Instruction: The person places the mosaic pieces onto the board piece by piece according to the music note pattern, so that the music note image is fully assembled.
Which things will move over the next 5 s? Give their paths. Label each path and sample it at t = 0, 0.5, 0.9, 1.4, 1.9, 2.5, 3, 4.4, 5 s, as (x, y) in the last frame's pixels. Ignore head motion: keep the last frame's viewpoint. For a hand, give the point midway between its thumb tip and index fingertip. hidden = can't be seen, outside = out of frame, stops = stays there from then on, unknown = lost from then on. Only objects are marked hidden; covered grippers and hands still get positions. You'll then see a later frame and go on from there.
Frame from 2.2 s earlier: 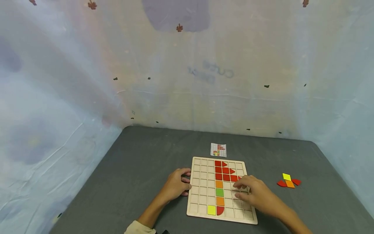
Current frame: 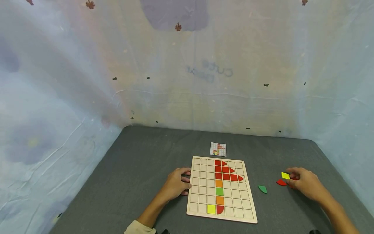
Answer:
yellow square tile: (286, 175) (285, 176) (283, 175) (269, 174) (251, 176) (234, 180) (220, 190) (211, 199) (212, 200)
right hand: (285, 177) (284, 180) (282, 178) (268, 178) (249, 180) (232, 183) (219, 194) (210, 202) (223, 192)

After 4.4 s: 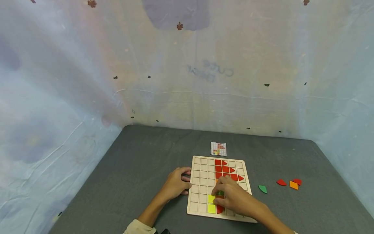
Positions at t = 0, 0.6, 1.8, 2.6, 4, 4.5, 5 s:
orange square tile: (294, 185) (294, 185) (294, 185) (294, 185) (296, 188) (287, 183) (265, 181)
right hand: (210, 201) (224, 191) (270, 178) (287, 180) (294, 190) (286, 185) (263, 184)

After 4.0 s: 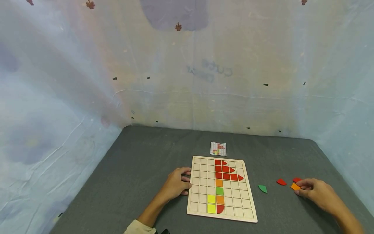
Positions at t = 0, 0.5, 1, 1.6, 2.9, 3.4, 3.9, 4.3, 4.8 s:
orange square tile: (296, 187) (287, 182) (265, 181) (241, 182) (206, 195) (204, 197) stops
right hand: (294, 190) (286, 185) (263, 184) (238, 184) (204, 198) (202, 200) (202, 201) (205, 197) (217, 189)

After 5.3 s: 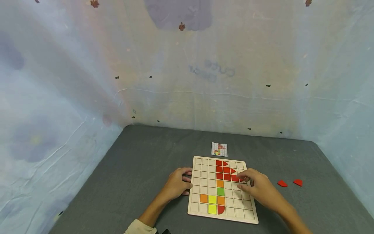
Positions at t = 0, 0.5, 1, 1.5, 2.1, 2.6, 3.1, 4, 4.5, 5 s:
green quarter-circle tile: (264, 190) (264, 190) (264, 190) (264, 189) (262, 186) (257, 183) (246, 185) (218, 194) (208, 199) (204, 205)
right hand: (234, 183) (251, 177) (260, 184) (263, 191) (262, 190) (255, 187) (243, 189) (215, 198) (206, 203) (202, 209)

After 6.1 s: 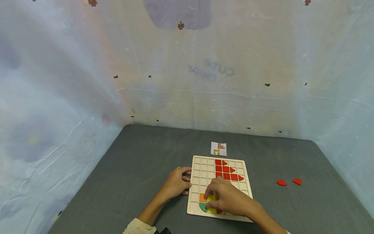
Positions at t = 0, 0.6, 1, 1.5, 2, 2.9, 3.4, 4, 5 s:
red quarter-circle tile: (297, 181) (297, 181) (297, 181) (297, 181) (297, 181) (297, 181) (298, 183) (288, 175) (255, 173)
right hand: (203, 204) (222, 186) (240, 174) (263, 166) (281, 168) (293, 179) (296, 184) (286, 177) (252, 176)

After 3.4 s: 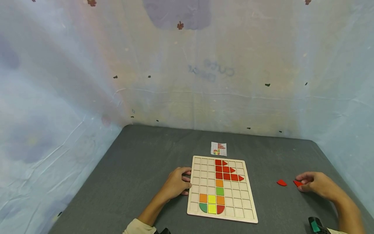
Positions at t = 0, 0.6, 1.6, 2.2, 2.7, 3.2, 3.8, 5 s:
red quarter-circle tile: (298, 183) (289, 176) (255, 173) (237, 175) (226, 178) (216, 183) (211, 189) (211, 191)
right hand: (296, 184) (287, 177) (252, 176) (234, 178) (222, 181) (212, 187) (209, 191) (220, 186)

